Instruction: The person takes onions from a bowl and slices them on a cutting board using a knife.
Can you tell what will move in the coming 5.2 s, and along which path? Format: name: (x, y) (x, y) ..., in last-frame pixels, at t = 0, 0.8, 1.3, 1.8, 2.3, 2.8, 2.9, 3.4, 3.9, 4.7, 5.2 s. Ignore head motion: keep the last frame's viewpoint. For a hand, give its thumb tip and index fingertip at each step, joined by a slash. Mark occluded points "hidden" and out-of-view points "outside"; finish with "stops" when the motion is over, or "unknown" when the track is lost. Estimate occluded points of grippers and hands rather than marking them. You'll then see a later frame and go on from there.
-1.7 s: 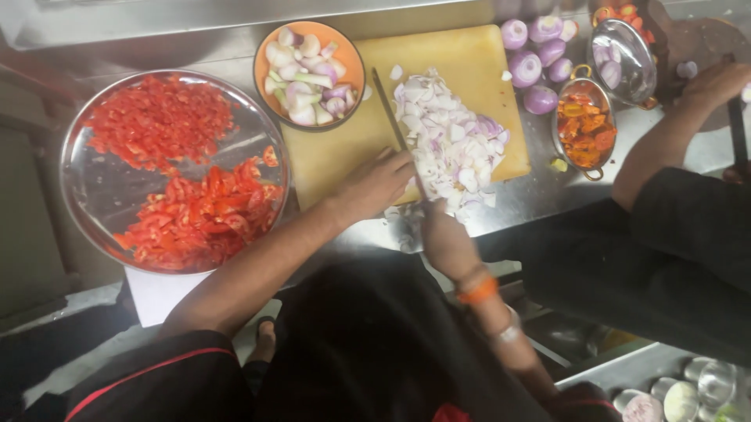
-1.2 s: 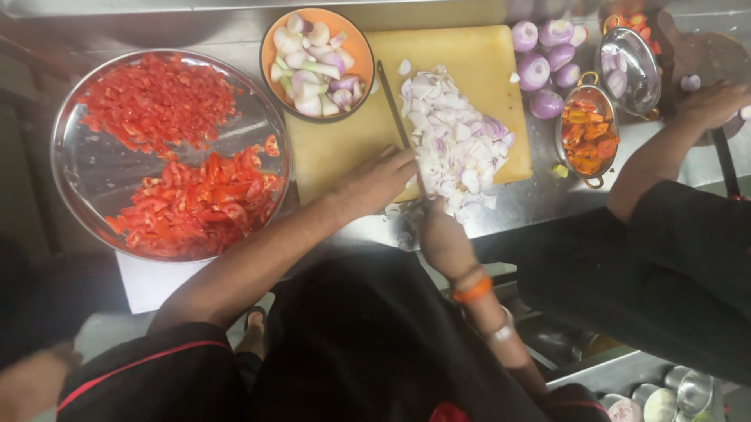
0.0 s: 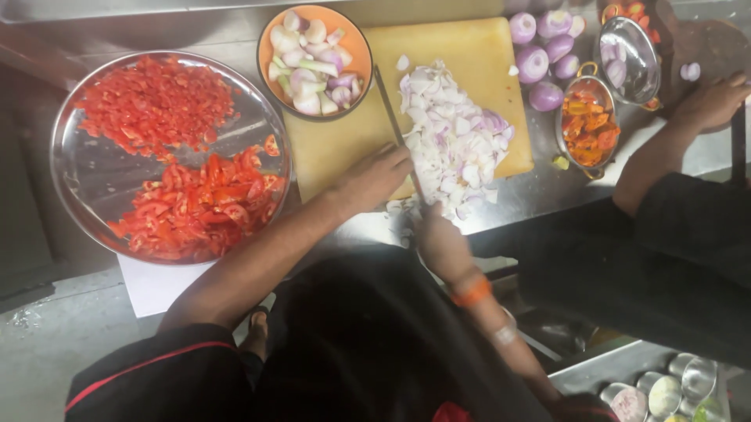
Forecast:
long dark knife with red markings: (402, 145) (422, 137) (422, 159) (449, 146) (442, 161) (436, 162) (429, 161) (427, 151) (418, 148) (437, 146) (426, 153)
peeled onion with pale green stem: hidden hidden hidden hidden (320, 79) (411, 168) (410, 172) (415, 168) (410, 170) (428, 163) (421, 162)
left hand: (394, 178)/(409, 166) (393, 147)/(398, 135) (312, 66)/(302, 51) (295, 59)/(286, 34) (332, 98)/(303, 68) (415, 179)/(414, 160) (414, 184)/(414, 163) (413, 182)/(415, 159) (411, 176)/(413, 167) (428, 174)/(426, 159) (414, 176)/(420, 165)
right hand: (419, 225)/(432, 211) (432, 214)/(445, 205) (448, 233)/(459, 232) (459, 216)/(464, 221) (455, 232)/(460, 235) (450, 232)/(457, 231) (443, 231)/(452, 228) (440, 225)/(452, 222) (434, 226)/(448, 223) (437, 215)/(442, 211) (440, 230)/(456, 225)

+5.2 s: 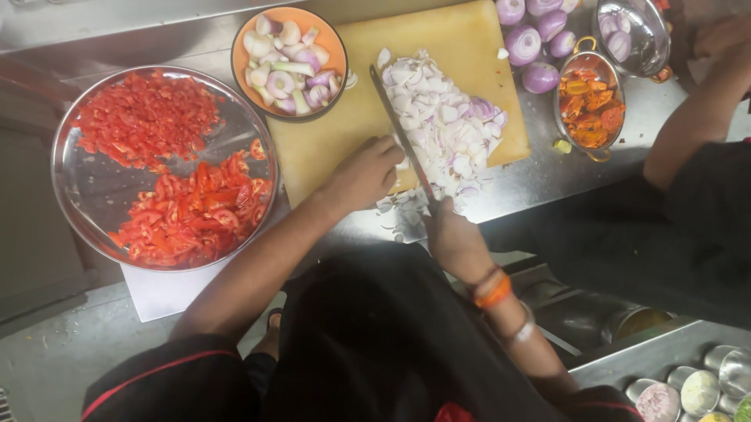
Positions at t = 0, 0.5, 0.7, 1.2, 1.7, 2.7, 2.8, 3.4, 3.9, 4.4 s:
long dark knife with red markings: (406, 148) (395, 141) (400, 150) (392, 145) (391, 149) (433, 133) (438, 130) (387, 169) (400, 151) (404, 155)
peeled onion with pale green stem: (399, 157) (400, 151) (400, 156) (396, 156) (395, 157) (399, 172) (391, 171) (341, 160) (395, 167) (401, 164)
left hand: (394, 172)/(399, 160) (392, 175)/(402, 163) (389, 173)/(406, 156) (387, 174)/(404, 155) (390, 171)/(397, 160) (389, 147)/(389, 130) (406, 165)/(408, 146) (351, 163)/(341, 154) (390, 176)/(399, 160) (391, 173)/(404, 159)
right hand: (427, 223)/(443, 217) (430, 219)/(440, 211) (428, 222)/(440, 209) (426, 221)/(436, 214) (424, 214)/(434, 206) (446, 212)/(461, 212) (445, 211)/(460, 211) (424, 233)/(425, 230) (424, 222)/(437, 216) (425, 224)/(438, 215)

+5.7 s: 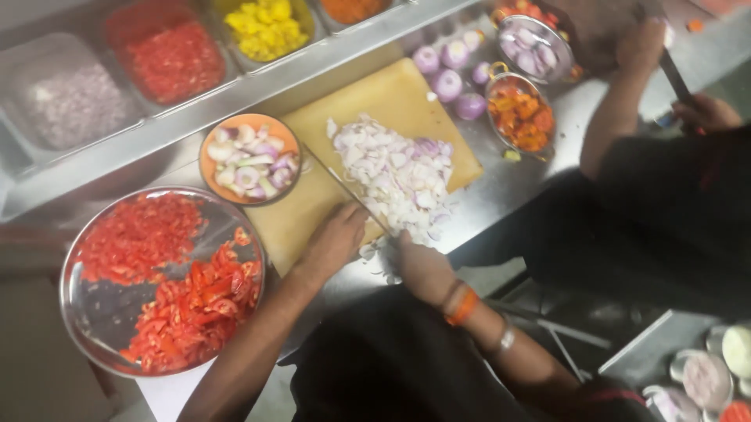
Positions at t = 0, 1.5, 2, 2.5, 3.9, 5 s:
long dark knife with red markings: (354, 197) (356, 209) (354, 211) (367, 184) (373, 195) (389, 204)
left hand: (363, 229)/(368, 213) (357, 225)/(358, 218) (358, 230)/(358, 216) (350, 235)/(349, 225) (141, 275)/(114, 269) (327, 226)/(320, 205)
right hand: (401, 256)/(408, 248) (400, 258)/(402, 247) (404, 262)/(407, 252) (402, 257)/(412, 246) (406, 259)/(417, 252) (421, 263)/(431, 256)

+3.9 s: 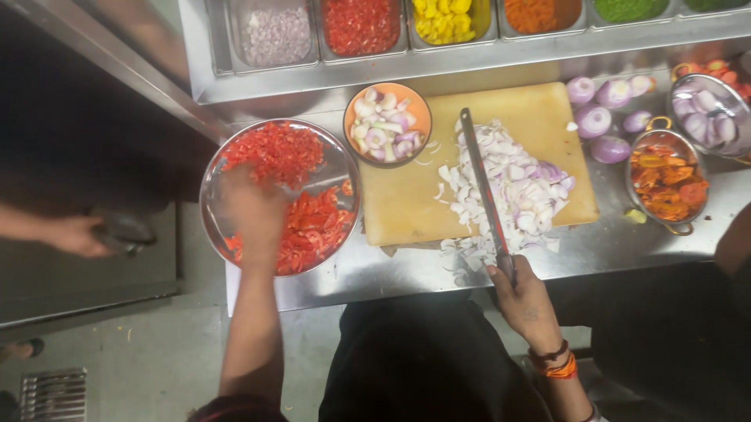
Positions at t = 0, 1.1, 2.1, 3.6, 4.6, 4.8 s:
long dark knife with red markings: (486, 195) (497, 209) (472, 200) (457, 200) (468, 205) (467, 199)
small peeled purple onion: hidden (436, 198) (453, 209) (454, 205) (462, 202) (463, 200)
left hand: (273, 182)/(257, 169) (431, 205)/(434, 184) (455, 219)/(453, 200) (455, 213)/(454, 201) (453, 214)/(461, 207) (454, 213)/(463, 205)
right hand: (493, 267)/(506, 267) (506, 278)/(517, 277) (485, 271)/(499, 267) (473, 267)/(488, 266) (478, 268)/(493, 262) (482, 268)/(495, 258)

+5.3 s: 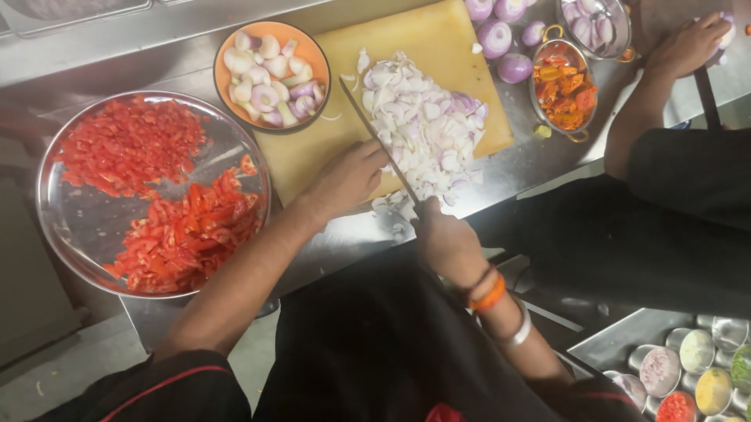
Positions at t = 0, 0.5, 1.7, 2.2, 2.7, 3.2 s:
long dark knife with red markings: (384, 150) (381, 146) (378, 151) (389, 148) (436, 144) (402, 159)
pale purple onion chunk: hidden hidden hidden hidden (385, 126) (382, 178)
left hand: (378, 175)/(391, 160) (379, 173)/(391, 157) (379, 174)/(382, 168) (382, 165)/(385, 160) (406, 134)/(394, 120) (391, 183)/(377, 169)
right hand: (413, 222)/(425, 210) (410, 217)/(421, 206) (405, 216)/(417, 208) (413, 215)/(425, 208) (445, 226)/(458, 230) (429, 226)/(438, 221)

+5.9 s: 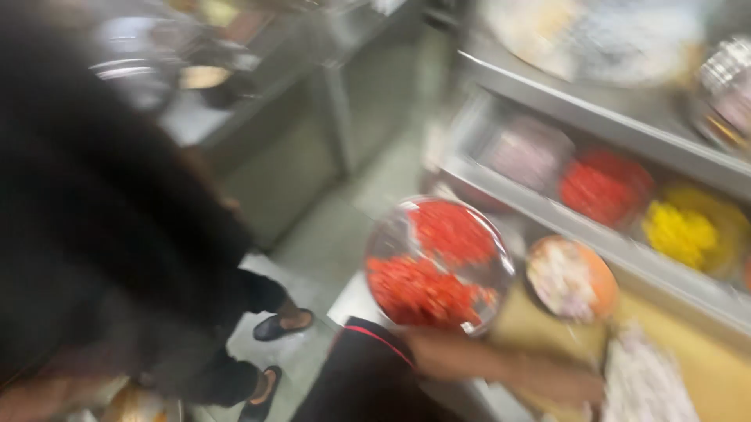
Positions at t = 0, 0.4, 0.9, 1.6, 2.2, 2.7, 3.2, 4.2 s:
long dark knife with red markings: hidden (600, 389) (613, 405) (647, 417) (677, 421) outside outside (621, 396)
pale purple onion chunk: hidden (603, 390) (614, 402) hidden hidden hidden hidden hidden
left hand: (496, 302)/(504, 298) (599, 401)/(624, 410) (602, 406)/(625, 414) (607, 386)/(613, 381) (569, 272)/(580, 263) (569, 299)/(598, 313) (598, 411)/(608, 421) (591, 403)/(603, 392)
right hand: (493, 407)/(506, 392) outside outside outside outside outside outside outside

